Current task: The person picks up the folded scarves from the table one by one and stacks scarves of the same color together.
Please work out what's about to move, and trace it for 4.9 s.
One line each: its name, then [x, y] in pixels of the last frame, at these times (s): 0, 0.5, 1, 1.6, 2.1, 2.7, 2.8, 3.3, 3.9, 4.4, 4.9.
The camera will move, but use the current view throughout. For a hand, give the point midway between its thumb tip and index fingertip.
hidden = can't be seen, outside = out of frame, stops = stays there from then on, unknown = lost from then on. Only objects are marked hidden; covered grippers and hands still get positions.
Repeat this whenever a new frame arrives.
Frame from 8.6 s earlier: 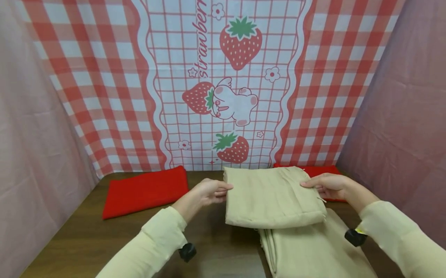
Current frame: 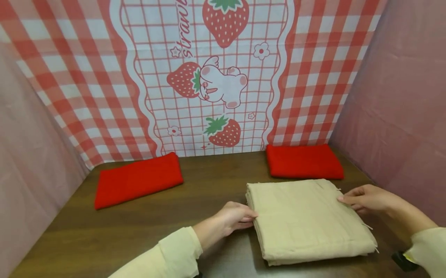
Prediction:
folded red scarf: [139, 180] [139, 180] [139, 180] [139, 180] [139, 180] [139, 180] [139, 180] [139, 181] [139, 181] [152, 181] [166, 177]
left hand: [261, 212] [255, 209] [244, 202] [212, 186] [185, 181] [161, 173] [160, 171] [157, 172] [153, 175] [168, 173] [171, 175]
right hand: [343, 197] [330, 183] [309, 177] [285, 168] [262, 163] [246, 157] [245, 156] [233, 152] [224, 150] [219, 157] [215, 160]

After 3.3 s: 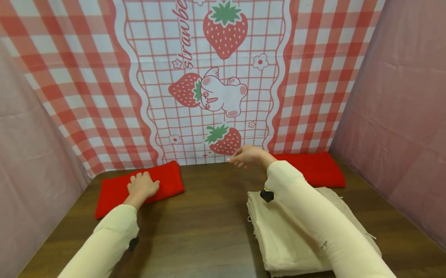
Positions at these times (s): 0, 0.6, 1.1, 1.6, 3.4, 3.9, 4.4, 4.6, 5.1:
folded red scarf: [140, 188] [140, 189] [154, 188] [167, 185] [165, 187] stops
left hand: [158, 179] [154, 183] [169, 181] [172, 183] unknown
right hand: [234, 160] [225, 158] [220, 164] [216, 167] [205, 174] [204, 174] [206, 172] stops

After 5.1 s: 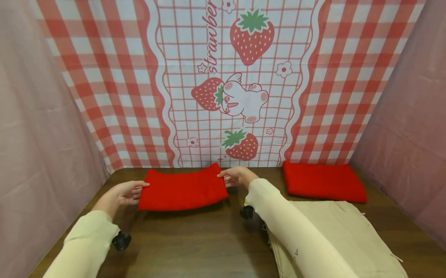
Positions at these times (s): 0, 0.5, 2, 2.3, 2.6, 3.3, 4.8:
folded red scarf: [184, 190] [184, 191] [184, 190] [185, 190] [187, 192] [190, 202] [200, 221]
left hand: [154, 184] [154, 185] [152, 183] [153, 182] [154, 183] [157, 189] [167, 203]
right hand: [222, 176] [224, 174] [227, 171] [229, 173] [232, 176] [235, 191] [243, 205]

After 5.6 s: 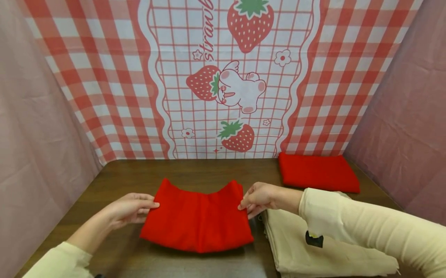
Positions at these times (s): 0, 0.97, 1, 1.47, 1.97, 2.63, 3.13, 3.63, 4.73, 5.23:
left hand: [166, 203] [161, 209] [160, 209] [160, 207] [183, 213] [190, 220] stops
right hand: [244, 207] [244, 208] [245, 208] [247, 197] [260, 172] [289, 154] unknown

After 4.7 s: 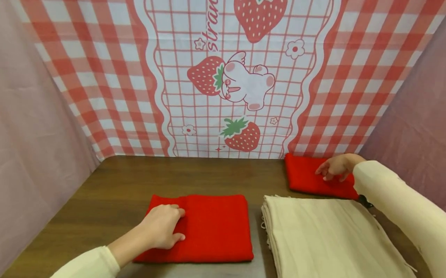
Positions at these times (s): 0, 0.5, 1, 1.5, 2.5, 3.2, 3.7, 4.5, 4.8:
folded red scarf: [325, 176] [322, 176] [315, 175] [309, 176] [292, 173] [275, 173] [266, 172] [250, 173] [251, 174]
left hand: [189, 226] [188, 226] [189, 225] [189, 225] [189, 225] [191, 224] [191, 224] [189, 226] [193, 214]
right hand: [324, 177] [320, 176] [310, 177] [304, 177] [285, 175] [269, 173] [261, 173] [245, 173] [246, 169]

